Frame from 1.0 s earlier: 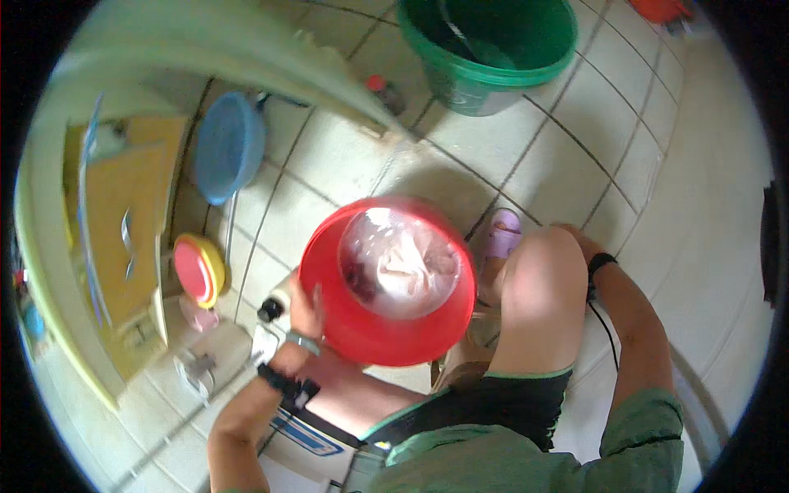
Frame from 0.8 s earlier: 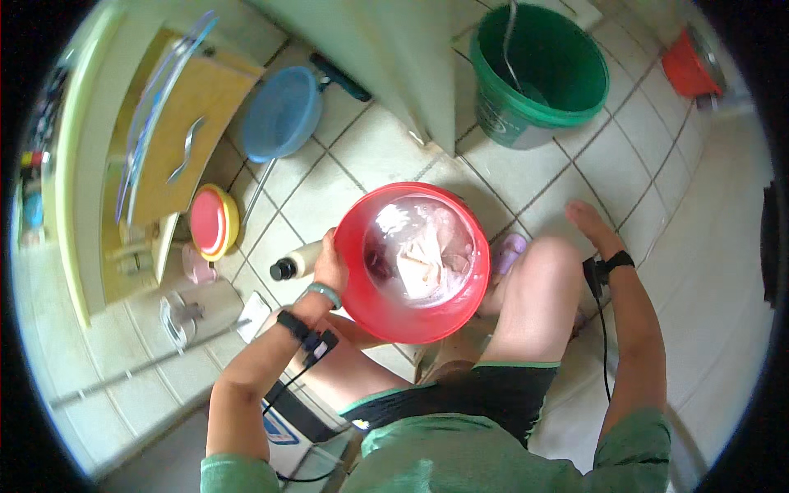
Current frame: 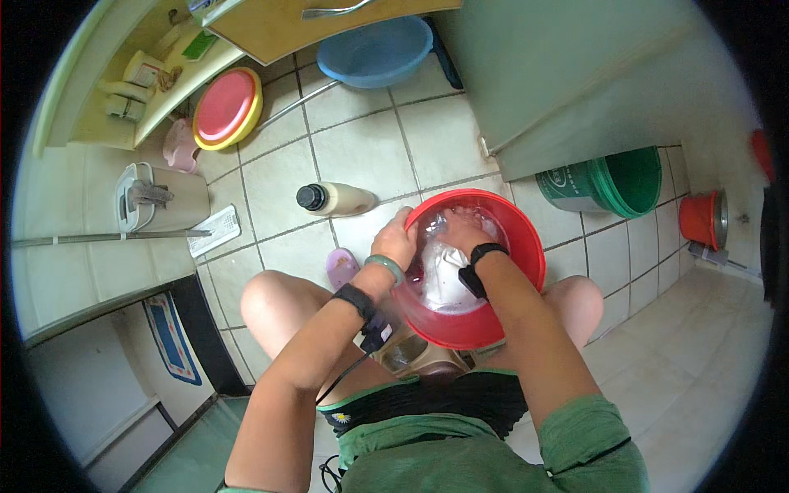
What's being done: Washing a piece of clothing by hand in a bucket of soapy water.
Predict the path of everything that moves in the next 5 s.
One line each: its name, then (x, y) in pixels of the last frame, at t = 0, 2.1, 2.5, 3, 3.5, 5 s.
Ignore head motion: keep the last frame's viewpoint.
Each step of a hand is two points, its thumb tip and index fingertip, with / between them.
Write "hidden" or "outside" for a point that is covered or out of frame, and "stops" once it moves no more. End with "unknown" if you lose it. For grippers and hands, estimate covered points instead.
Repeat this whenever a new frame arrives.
white garment: (446, 279) (446, 279) (449, 276) (460, 299) (428, 297) (428, 297)
right hand: (441, 236)/(449, 208) (433, 255)/(436, 243) (460, 300)/(462, 279) (484, 329)/(484, 305) (449, 303)/(444, 274) (464, 279)/(462, 262)

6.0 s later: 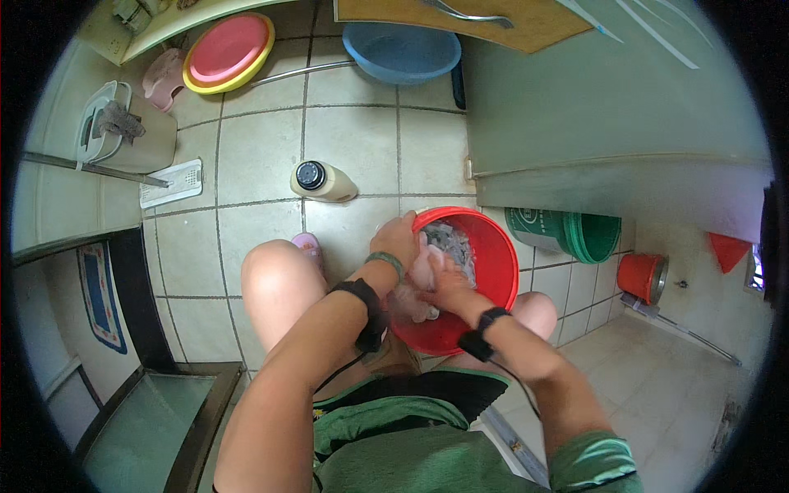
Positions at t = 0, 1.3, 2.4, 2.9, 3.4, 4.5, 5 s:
gray garment: (450, 244) (472, 352) (440, 256) (420, 273) (425, 275) (426, 271) (423, 264)
pale pink garment: (424, 269) (428, 349) (408, 289) (414, 280) stops
olive green garment: hidden hidden (448, 272) (441, 247) (447, 251) (448, 240) (449, 263)
right hand: (418, 291)/(430, 251) (488, 342)/(474, 311) (402, 284)/(398, 273) (439, 255)/(458, 239) (439, 266)/(451, 253) (434, 276)/(444, 245) (414, 291)/(423, 273)

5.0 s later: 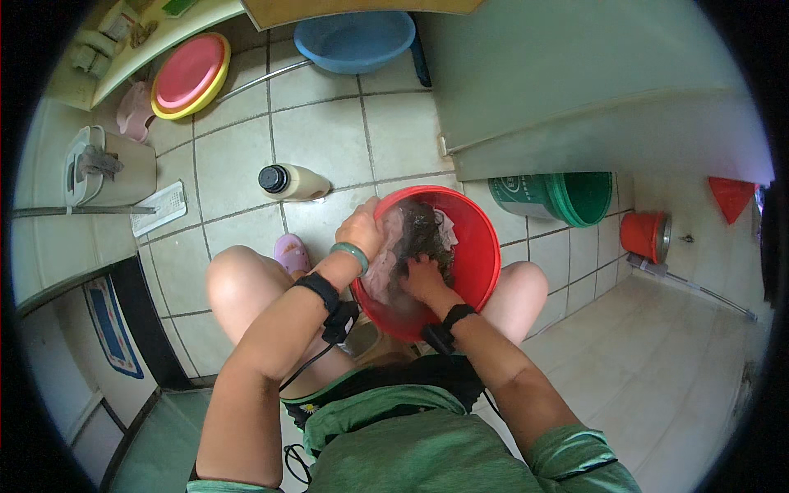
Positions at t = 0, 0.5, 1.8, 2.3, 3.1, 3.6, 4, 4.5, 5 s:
gray garment: (406, 249) (410, 273) (410, 273) (410, 273) (419, 254) (420, 277) (451, 298) (476, 300) (428, 276)
taupe garment: hidden hidden (475, 246) (430, 221) (436, 218) (436, 218) hidden hidden hidden
left hand: (379, 215)/(377, 201) (381, 212)/(378, 198) (383, 205)/(382, 198) (384, 209)/(379, 193) (379, 213)/(375, 194) (396, 237)/(407, 192) (414, 265)/(420, 236) (443, 251)/(438, 219) (416, 297)/(390, 253)
right hand: (401, 277)/(408, 258) (415, 259)/(417, 249) (532, 239)/(512, 223) (441, 253)/(455, 224) (417, 269)/(420, 244) (439, 253)/(436, 252) (482, 266)/(472, 270) (510, 267)/(496, 256) (420, 271)/(415, 261)

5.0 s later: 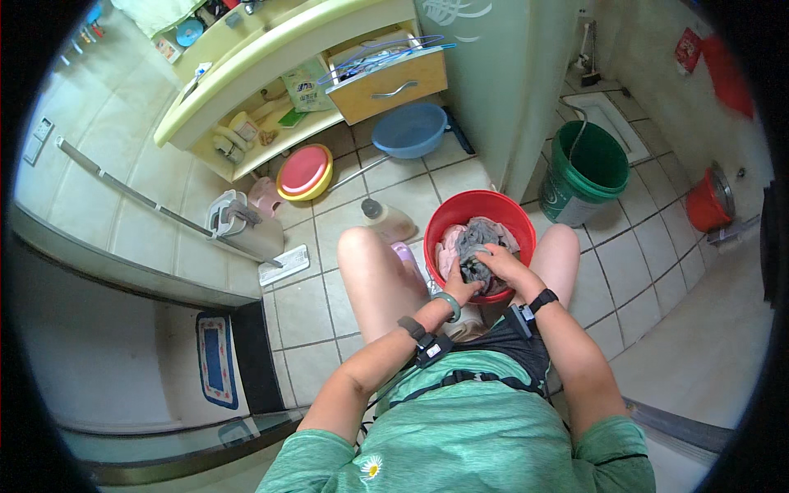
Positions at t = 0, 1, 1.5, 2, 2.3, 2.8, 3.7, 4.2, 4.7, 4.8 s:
gray garment: (477, 248) (484, 234) (485, 247) (486, 239) (500, 236) (486, 212) (486, 194) (489, 172) (484, 188) (486, 198)
left hand: (481, 280)/(456, 251) (465, 211)/(481, 213) (481, 236)/(493, 239) (475, 230)/(475, 229) (489, 232)/(489, 211) (475, 168)/(473, 170) (448, 163)/(446, 149) (443, 124)/(447, 127) (493, 143)/(497, 137) (499, 146)/(507, 143)
right hand: (476, 252)/(473, 251) (510, 228)/(506, 233) (483, 228)/(488, 234) (500, 227)/(501, 236) (497, 205)/(491, 216) (518, 216)/(516, 198) (530, 140)/(525, 140) (554, 124)/(559, 133) (511, 140)/(508, 142) (503, 147)/(498, 145)

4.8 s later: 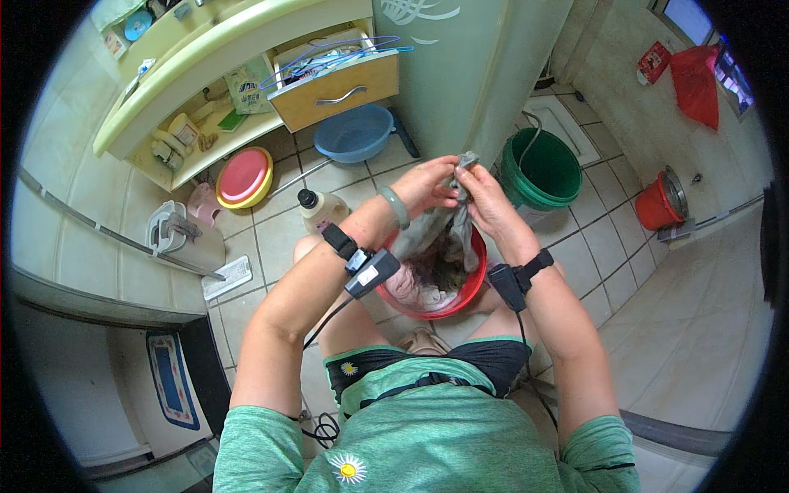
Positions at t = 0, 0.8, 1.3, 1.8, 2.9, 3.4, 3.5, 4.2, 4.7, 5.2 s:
gray garment: (440, 221) (455, 212) (457, 215) (447, 204) (462, 226) (421, 265) (433, 267) (423, 237) (427, 262) (431, 264)
left hand: (456, 165)/(463, 159) (408, 217)/(409, 211) (444, 276)/(435, 238) (440, 238)/(434, 233) (437, 236)/(429, 210) (401, 226)/(411, 228) (413, 227)/(423, 231) (411, 265)/(403, 251) (409, 221)/(423, 226) (424, 237)/(424, 232)
right hand: (459, 164)/(453, 161) (497, 171)/(499, 161) (494, 163)/(494, 160) (483, 156)/(481, 155) (483, 207)/(474, 204) (404, 236)/(412, 236) (418, 229)/(426, 232) (440, 193)/(445, 195) (412, 227)/(421, 229) (430, 217)/(435, 221)

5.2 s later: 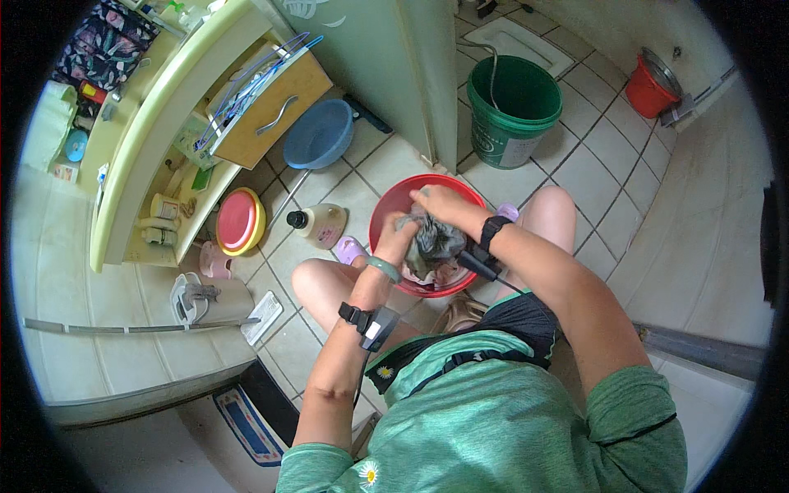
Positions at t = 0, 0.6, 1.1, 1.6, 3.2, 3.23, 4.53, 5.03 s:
gray garment: (433, 242) (421, 213) (401, 193) (396, 186) (429, 221) (430, 220) (421, 246) (427, 230)
left hand: (415, 217)/(414, 211) (389, 186)/(387, 182) (354, 162)/(350, 153) (322, 140)/(323, 136) (398, 192)/(413, 191) (405, 189)/(419, 189) (386, 205)/(399, 205) (420, 222)/(416, 221)
right hand: (411, 197)/(421, 197) (418, 154)/(411, 173) (420, 185)/(415, 173) (416, 180)/(402, 142) (400, 199)/(412, 197) (404, 193)/(416, 193) (390, 237)/(400, 232) (400, 189)/(408, 192)

